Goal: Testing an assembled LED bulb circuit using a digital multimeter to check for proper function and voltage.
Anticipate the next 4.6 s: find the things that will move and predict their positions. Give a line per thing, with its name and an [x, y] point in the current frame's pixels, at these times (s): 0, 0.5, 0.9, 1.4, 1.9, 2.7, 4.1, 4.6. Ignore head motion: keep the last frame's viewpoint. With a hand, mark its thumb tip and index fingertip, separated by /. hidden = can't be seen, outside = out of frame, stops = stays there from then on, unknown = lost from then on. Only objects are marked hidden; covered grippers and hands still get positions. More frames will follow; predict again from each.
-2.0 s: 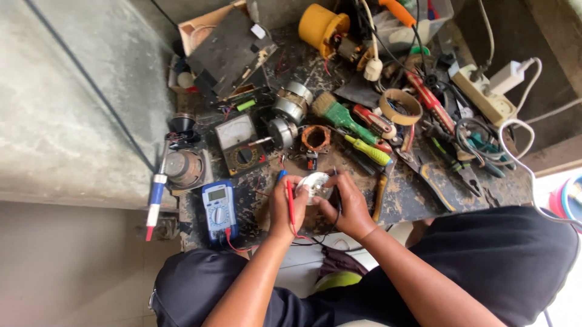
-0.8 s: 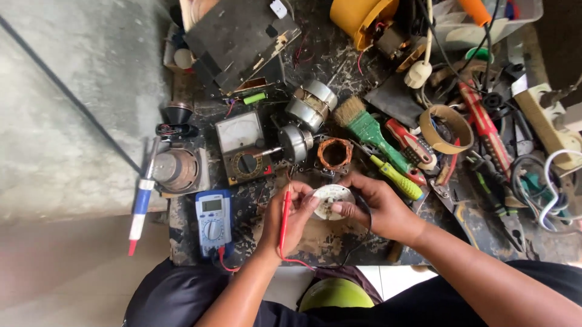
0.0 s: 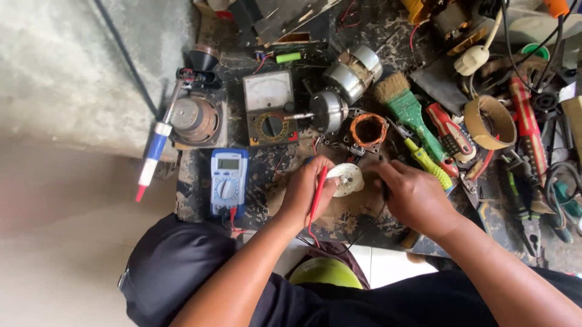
white round LED bulb board: [345, 180] [344, 183] [338, 183] [344, 183] [350, 181] [346, 183] [340, 157] [338, 148]
red multimeter probe: [318, 191] [333, 193] [331, 188] [336, 188] [341, 186] [339, 184] [325, 176] [330, 166]
black multimeter probe: [385, 186] [370, 184] stops
yellow housing with attached motor: [436, 14] [436, 14] outside outside outside outside stops
left hand: [334, 182]/[332, 176] [335, 171]/[333, 177] [320, 158]/[321, 185] [326, 162]/[331, 182] [338, 174]/[338, 175] [332, 171]/[339, 178] [334, 165]/[330, 152] [329, 150]/[334, 145]
right hand: [379, 180]/[371, 166] [443, 84]/[460, 59] [439, 53]/[488, 13] [428, 43]/[470, 10] outside [414, 25]/outside [389, 140]/[392, 122] [349, 101]/[376, 55]

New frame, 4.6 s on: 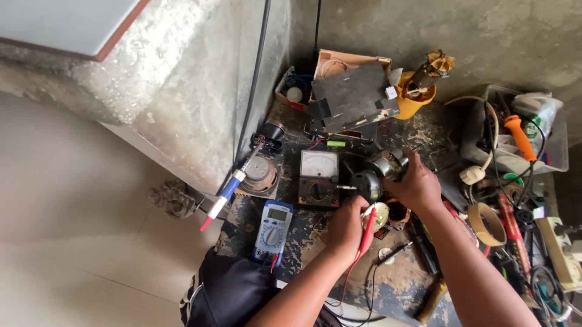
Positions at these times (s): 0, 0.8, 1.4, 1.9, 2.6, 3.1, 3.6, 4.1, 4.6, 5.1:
white round LED bulb board: [376, 216] [379, 215] [381, 214] [372, 213] [375, 216] [370, 206] [352, 180] [357, 188] [371, 202] [370, 232]
red multimeter probe: [367, 230] [374, 233] [373, 230] [367, 228] [370, 232] [366, 224] [339, 198] [341, 200] [355, 214] [359, 245]
large silver motor: [388, 166] [443, 140] [446, 147] stops
short silver motor with long shaft: [366, 186] [366, 186] [366, 186] [378, 167] [407, 143] [405, 147] [387, 185] [373, 210] [386, 208] [372, 195]
left hand: [369, 217]/[372, 214] [371, 199]/[375, 219] [364, 203]/[372, 209] [363, 203]/[365, 214] [367, 208]/[368, 214] [370, 216]/[371, 211] [344, 182]/[340, 175] [353, 187]/[349, 181] [365, 202]/[364, 192] [362, 236]/[362, 228]
right hand: [383, 183]/[406, 156] [444, 147]/[456, 131] [434, 169]/[446, 146] [373, 180]/[375, 157] [406, 153]/[413, 135] [397, 155]/[410, 147] [379, 190]/[391, 182] [367, 208]/[376, 192] [375, 217]/[387, 194] [361, 268]/[376, 240]

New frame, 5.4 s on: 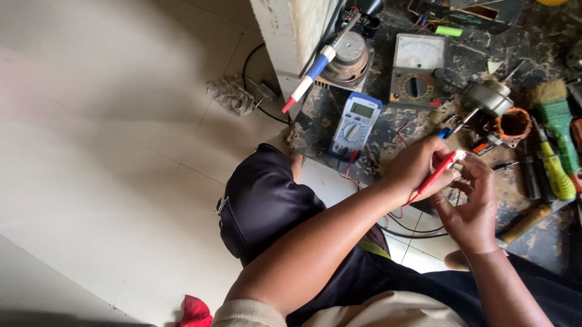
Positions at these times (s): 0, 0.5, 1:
white round LED bulb board: [457, 161] [444, 168] [457, 174]
red multimeter probe: [436, 174] [417, 176] [422, 176]
left hand: [456, 174]/[447, 160] [438, 174]/[434, 158] [440, 172]/[444, 157]
right hand: [430, 190]/[459, 161] [428, 185]/[449, 166] [436, 189]/[468, 175]

